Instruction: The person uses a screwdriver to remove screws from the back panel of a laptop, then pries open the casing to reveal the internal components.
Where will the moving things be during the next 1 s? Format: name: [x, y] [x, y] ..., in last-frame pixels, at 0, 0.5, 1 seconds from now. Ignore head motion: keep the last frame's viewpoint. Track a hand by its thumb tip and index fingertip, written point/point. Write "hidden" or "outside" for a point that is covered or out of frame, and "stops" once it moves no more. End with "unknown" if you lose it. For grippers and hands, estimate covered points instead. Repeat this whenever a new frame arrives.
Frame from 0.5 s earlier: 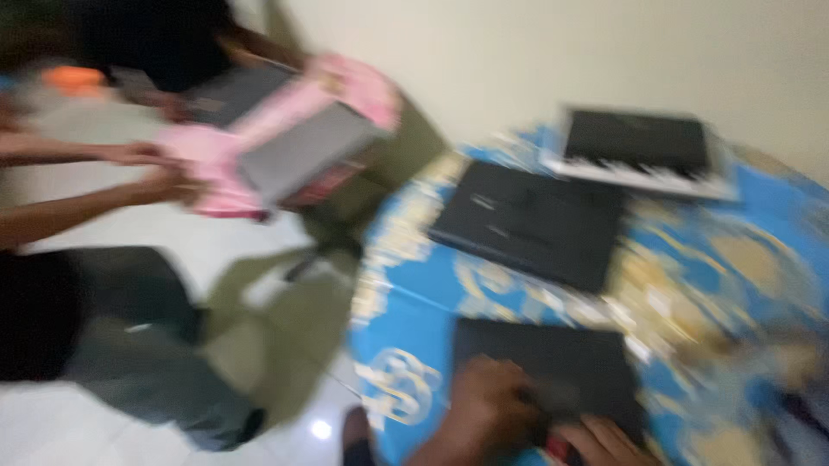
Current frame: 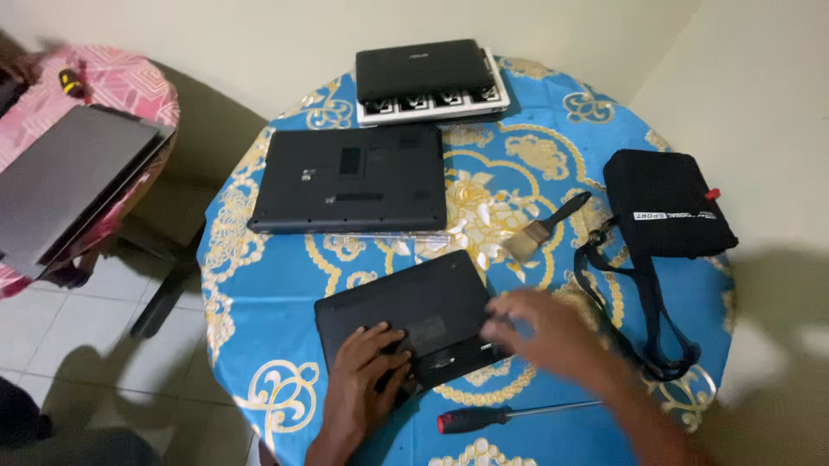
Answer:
screwdriver with black and red handle: [499, 416] [502, 449] [545, 388]
left hand: [406, 370]/[410, 355] [364, 308]/[375, 295] [373, 255]/[373, 252]
right hand: [488, 335]/[488, 319] [516, 465]/[514, 430] [578, 376]/[566, 361]

